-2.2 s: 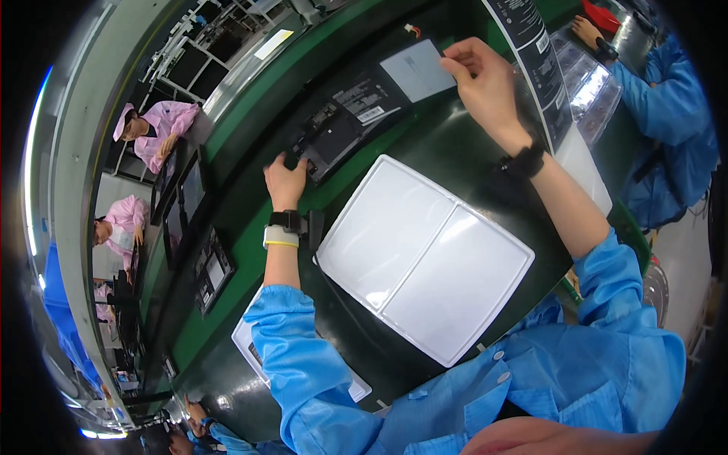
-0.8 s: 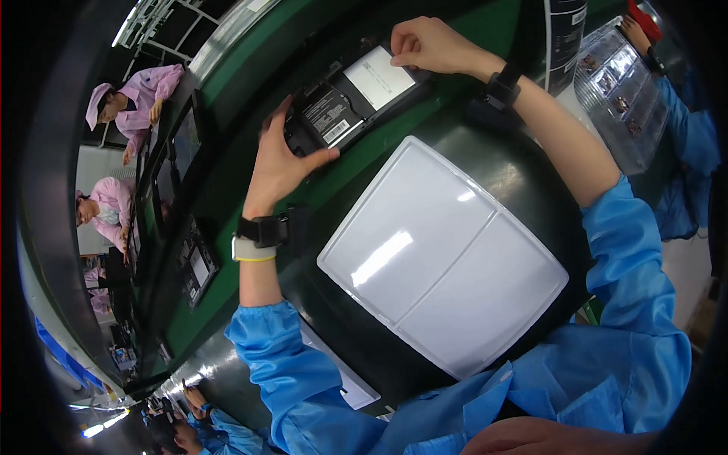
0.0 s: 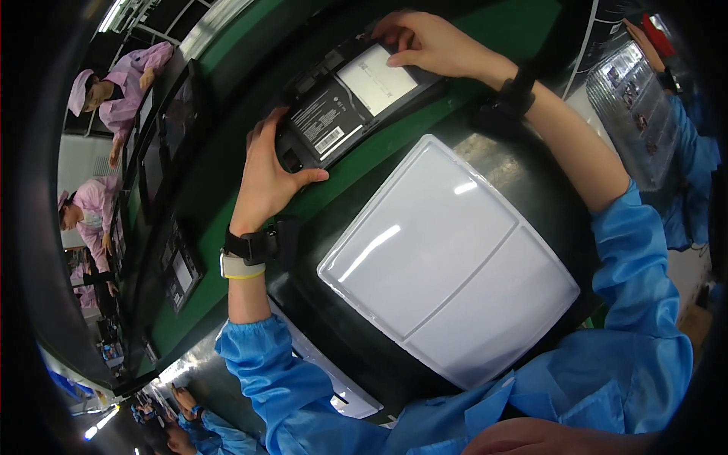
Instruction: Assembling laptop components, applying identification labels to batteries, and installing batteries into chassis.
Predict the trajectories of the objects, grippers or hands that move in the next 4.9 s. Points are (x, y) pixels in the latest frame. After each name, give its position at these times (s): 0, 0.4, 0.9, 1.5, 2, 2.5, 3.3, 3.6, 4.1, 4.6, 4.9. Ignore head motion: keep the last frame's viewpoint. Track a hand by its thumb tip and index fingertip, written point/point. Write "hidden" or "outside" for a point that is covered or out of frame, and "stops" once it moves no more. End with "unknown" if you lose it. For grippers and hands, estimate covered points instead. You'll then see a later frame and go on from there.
black and white battery: (354, 100) (355, 104) (336, 116) (346, 100) (367, 98) hidden hidden hidden hidden hidden hidden
black laptop chassis: (351, 102) (351, 104) (336, 103) (340, 87) (353, 87) hidden hidden hidden hidden hidden hidden
white plastic tray: (448, 262) (448, 262) (448, 262) (448, 262) (448, 262) (465, 264) outside (451, 410) (421, 366) (424, 373) (423, 374)
white plastic tray: (318, 370) (318, 370) (318, 370) (318, 370) (318, 370) (318, 370) (335, 403) (325, 384) stops
left hand: (321, 175)/(286, 106) (319, 176)/(288, 109) (338, 156)/(297, 121) (357, 134)/(319, 95) (336, 131)/(297, 104) (358, 388)/(340, 356) outside (416, 418)/(422, 405) (435, 387)/(439, 380) (446, 386)/(446, 381) (450, 386)/(447, 382)
right hand: (390, 61)/(377, 36) (390, 66)/(377, 42) (370, 115)/(347, 79) (368, 128)/(348, 77) (403, 97)/(398, 51) (498, 167)/(499, 157) (347, 440)/(342, 423) (350, 396)/(355, 387) (357, 386)/(368, 385) (348, 384)/(363, 385) (347, 384)/(362, 385)

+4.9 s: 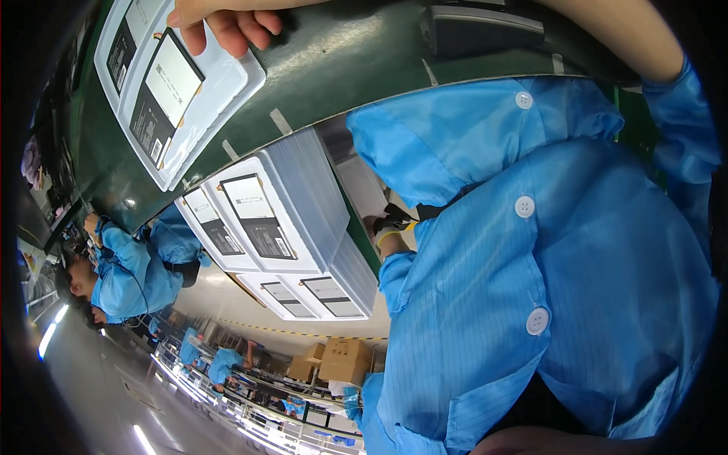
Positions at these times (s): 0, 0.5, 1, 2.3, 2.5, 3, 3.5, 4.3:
white plastic tray: (171, 82) (171, 77) (172, 70) outside outside outside stops
black and white battery: (130, 41) (130, 41) (130, 41) outside outside hidden hidden hidden
black and white battery: (165, 97) (165, 97) (165, 97) (222, 29) outside outside stops
left hand: (396, 203)/(392, 200) (404, 202)/(393, 199) (415, 205)/(398, 200) (139, 40)/(136, 17) unknown
right hand: (178, 18)/(216, 46) (181, 21)/(220, 46) (183, 21)/(217, 50) (383, 28)/(390, 8) (552, 33)/(564, 10) unknown

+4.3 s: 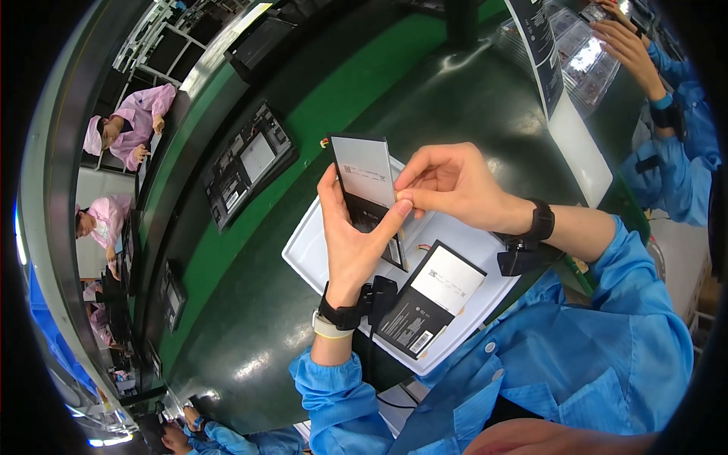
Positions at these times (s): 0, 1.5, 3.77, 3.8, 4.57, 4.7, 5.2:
black and white battery: (369, 199) (308, 212) (504, 149) (515, 144) (528, 139) (536, 143) (525, 150)
left hand: (406, 202)/(342, 161) (286, 202)/(280, 170) (468, 196)/(506, 83) (476, 190)/(517, 81) (401, 42)/(383, 34) (405, 50)/(387, 43) (373, 47)/(352, 42)
right hand: (404, 197)/(396, 187) (397, 253)/(390, 239) (535, 124)/(535, 111) (546, 121)/(546, 108) (562, 184)/(572, 169) stops

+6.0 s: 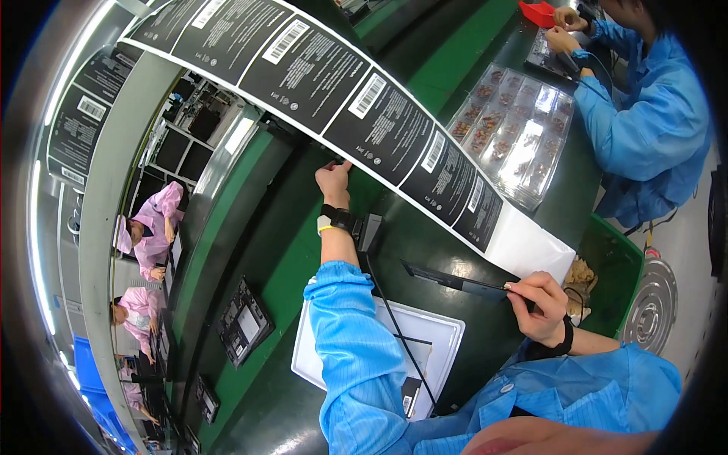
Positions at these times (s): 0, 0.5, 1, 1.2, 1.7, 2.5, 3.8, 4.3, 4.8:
black and white battery: (457, 282) (449, 285) (443, 296) (389, 320) (313, 185) (308, 224) (304, 244) (302, 247) (300, 252)
black laptop chassis: (350, 124) (336, 139) (330, 180) (310, 222) (303, 232) (292, 245) (299, 245) (297, 249) (293, 250)
left hand: (346, 153)/(339, 158) (361, 147)/(353, 155) (308, 210)/(306, 213) (291, 256)/(285, 254) (321, 218)/(312, 223) (300, 278)/(265, 239) (298, 293)/(276, 247) (297, 295)/(274, 250) (296, 295)/(281, 266)
right hand: (511, 292)/(510, 284) (507, 295)/(506, 290) (497, 290)/(496, 288) (450, 273)/(451, 273) (332, 143)/(335, 142) (319, 177)/(319, 174) (329, 211)/(314, 195) (329, 214)/(314, 200) (326, 221)/(313, 201)

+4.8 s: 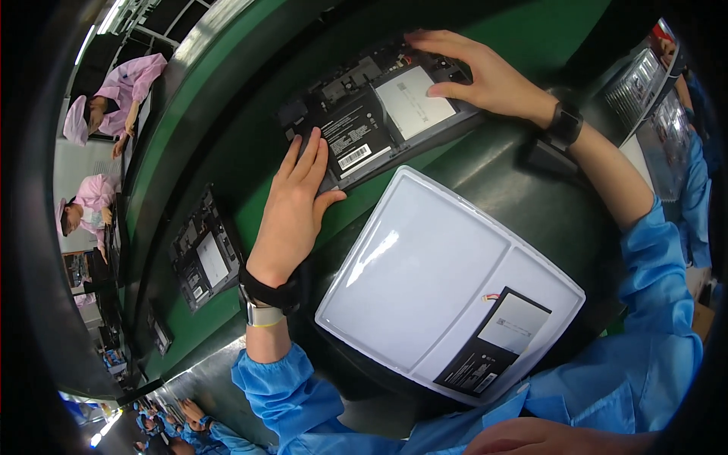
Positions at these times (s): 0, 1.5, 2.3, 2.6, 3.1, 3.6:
white plastic tray: (446, 284) (446, 284) (446, 284) (446, 284) (434, 364) outside
black and white battery: (387, 121) (362, 126) (371, 170) (371, 170) hidden hidden
black and white battery: (496, 342) (496, 342) (483, 346) (500, 344) (523, 146) hidden
black laptop chassis: (381, 114) (352, 113) (362, 156) (362, 156) hidden hidden
left hand: (336, 193)/(323, 139) (339, 173)/(304, 129) (445, 376)/(418, 352) (403, 396)/(370, 384) (410, 427)/(388, 421) (432, 452)/(438, 433)
right hand: (431, 90)/(416, 54) (403, 142)/(384, 87) (524, 316)/(495, 282) (548, 297)/(548, 272) (566, 131)/(557, 97) (533, 360)/(535, 339)

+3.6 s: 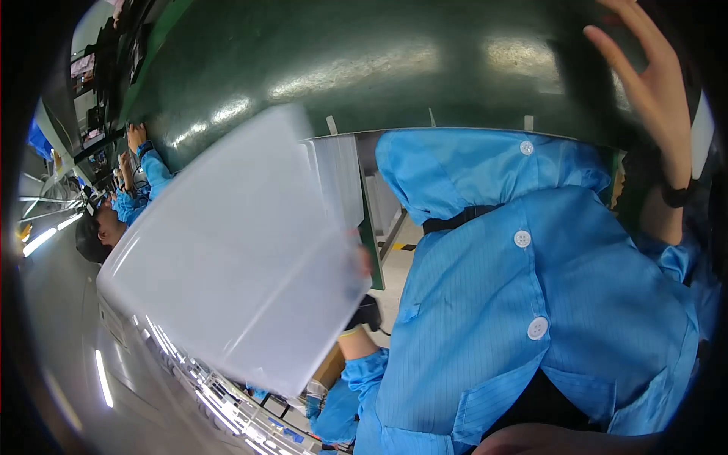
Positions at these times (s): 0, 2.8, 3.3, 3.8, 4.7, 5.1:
white plastic tray: (239, 250) (375, 186) hidden hidden hidden hidden
white plastic tray: (296, 281) (296, 281) (296, 281) (305, 282) (277, 304) (242, 169)
left hand: (331, 252)/(351, 231) (386, 197)/(369, 193) (268, 290)/(259, 283) (306, 298)/(310, 296) (273, 324)/(287, 324) (201, 216)/(216, 201)

